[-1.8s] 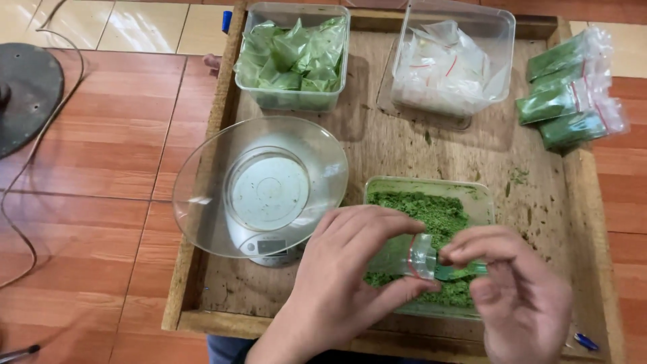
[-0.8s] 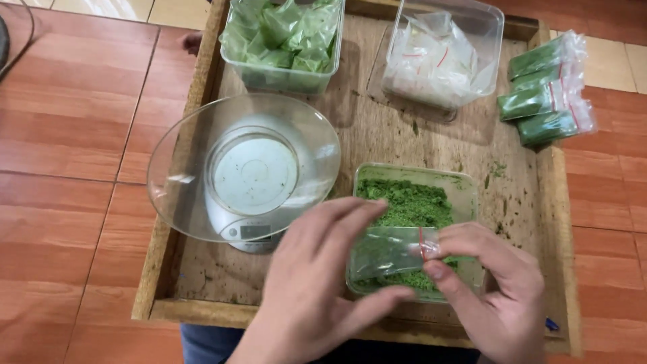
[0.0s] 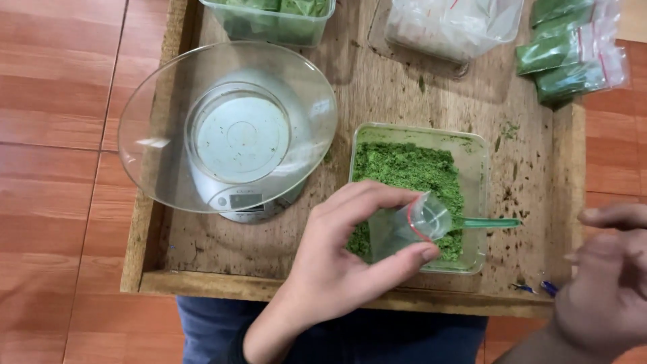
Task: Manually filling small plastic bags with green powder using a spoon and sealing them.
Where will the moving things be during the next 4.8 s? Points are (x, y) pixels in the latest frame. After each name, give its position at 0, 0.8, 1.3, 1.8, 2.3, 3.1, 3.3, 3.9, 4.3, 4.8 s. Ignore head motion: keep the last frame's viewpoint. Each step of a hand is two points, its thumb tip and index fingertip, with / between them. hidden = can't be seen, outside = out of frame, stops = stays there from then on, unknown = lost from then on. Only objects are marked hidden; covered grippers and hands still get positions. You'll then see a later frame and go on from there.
small clear zip bag with red seal: (412, 224) (387, 225) (394, 238) (391, 236) (384, 230) (379, 226) (376, 221) (391, 227) (427, 214) (436, 209)
green plastic spoon: (479, 223) (497, 207) (474, 219) (472, 240) (458, 236) hidden hidden (521, 210) (543, 188) outside
left hand: (432, 251)/(421, 205) (406, 245)/(399, 202) (420, 256)/(407, 214) (415, 252)/(406, 217) (406, 246)/(397, 211) (399, 246)/(392, 200) (397, 242)/(384, 196) (416, 246)/(399, 188) (444, 231)/(429, 178) (454, 230)/(439, 184)
right hand: (611, 229)/(578, 259) (514, 218)/(516, 216) (477, 221)/(474, 221) (453, 237)/(447, 230) (457, 235)/(450, 229) (409, 232)/(408, 222) (407, 222)/(407, 213) (503, 184)/(486, 192) (522, 171)/(503, 174) (515, 194)/(497, 187)

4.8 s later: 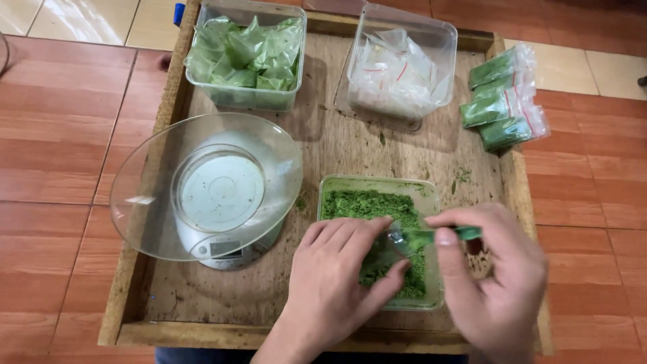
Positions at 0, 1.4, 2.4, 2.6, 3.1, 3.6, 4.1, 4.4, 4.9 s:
small clear zip bag with red seal: (387, 246) (354, 242) (379, 235) (388, 235) (384, 226) (362, 216) (370, 220) (362, 224) (387, 222)
green plastic spoon: (437, 236) (444, 236) (469, 227) (454, 224) (455, 224) (411, 205) (416, 199) (434, 191) (435, 199)
left hand: (404, 264)/(389, 223) (370, 254)/(353, 222) (392, 247)/(383, 207) (406, 251)/(395, 206) (398, 244)/(394, 204) (374, 234)/(366, 194) (386, 237)/(375, 198) (374, 231)/(362, 197) (398, 234)/(383, 196)
right hand: (442, 230)/(430, 225) (458, 232)/(449, 226) (498, 212)/(486, 213) (473, 216)/(460, 212) (481, 242)/(462, 231) (426, 201)/(421, 197) (424, 196)/(420, 193) (450, 182)/(443, 180) (442, 193)/(436, 175)

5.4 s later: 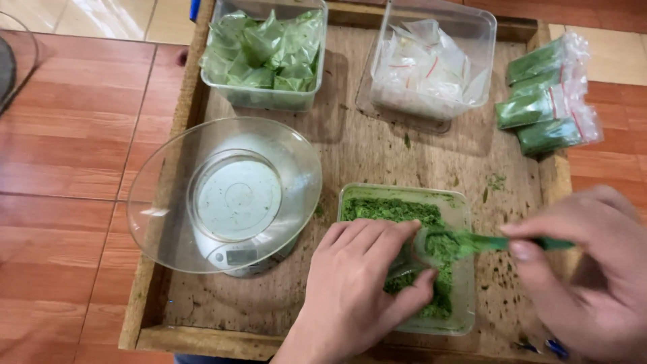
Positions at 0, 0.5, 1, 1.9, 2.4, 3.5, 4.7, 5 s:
small clear zip bag with red seal: (412, 255) (404, 245) (421, 247) (424, 248) (423, 263) (422, 256) (448, 258) (443, 269)
green plastic spoon: (490, 244) (455, 249) (464, 254) (416, 251) stops
left hand: (430, 272)/(415, 229) (416, 266)/(408, 219) (442, 274)/(419, 229) (413, 265)/(413, 251) (411, 277)/(405, 270) (418, 273)/(403, 249) (444, 304)/(416, 280) (434, 298)/(415, 278)
right hand: (510, 240)/(506, 233) (463, 251)/(460, 239) (425, 294)/(449, 234) (426, 267)/(449, 227) (428, 273)/(451, 235) (429, 261)/(421, 258) (438, 281)/(468, 234) (430, 278)/(449, 237)

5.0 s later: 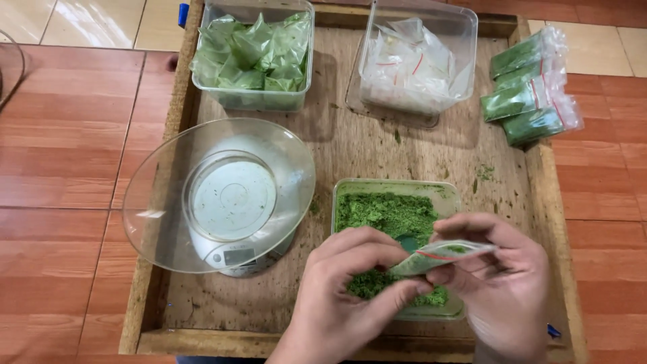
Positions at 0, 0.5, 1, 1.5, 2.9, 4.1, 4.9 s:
small clear zip bag with red seal: (440, 257) (443, 272) (444, 259) (438, 253) (438, 242) (424, 268) (427, 278)
left hand: (432, 284)/(413, 266) (419, 280)/(423, 278) (422, 277)/(420, 265) (428, 284)/(426, 257) (399, 275)/(387, 252) (415, 278)/(411, 271) (431, 310)/(416, 278)
right hand: (428, 267)/(444, 227) (431, 275)/(453, 238) (441, 265)/(456, 232) (434, 264)/(453, 226) (443, 247)/(452, 229) (417, 281)/(434, 246) (427, 280)/(425, 275)

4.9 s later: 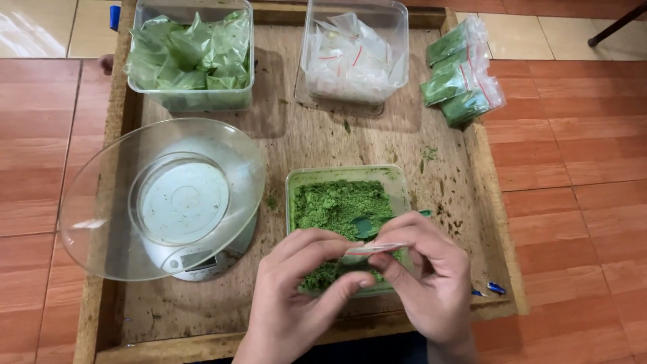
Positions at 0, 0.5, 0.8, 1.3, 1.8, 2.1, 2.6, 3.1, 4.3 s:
small clear zip bag with red seal: (372, 253) (370, 270) (374, 261) (378, 248) (442, 41) (435, 60) (449, 61) stops
sealed zip bag of green powder: (471, 104) (471, 104) (471, 104) (471, 104) (471, 104) (471, 104) (471, 104) (471, 104) (395, 168)
left hand: (372, 279)/(359, 253) (352, 272)/(358, 263) (363, 267)/(362, 247) (362, 254)/(362, 235) (347, 263)/(347, 237) (348, 262)/(347, 240) (352, 267)/(332, 272) (357, 269)/(358, 260) (373, 204)/(361, 197)
right hand: (371, 254)/(370, 249) (367, 284)/(377, 261) (377, 258)/(384, 229) (390, 255)/(389, 242) (464, 40)/(469, 32) (450, 46)/(454, 47) (493, 26)/(497, 26) (468, 70)/(476, 56) (388, 151)/(375, 136)

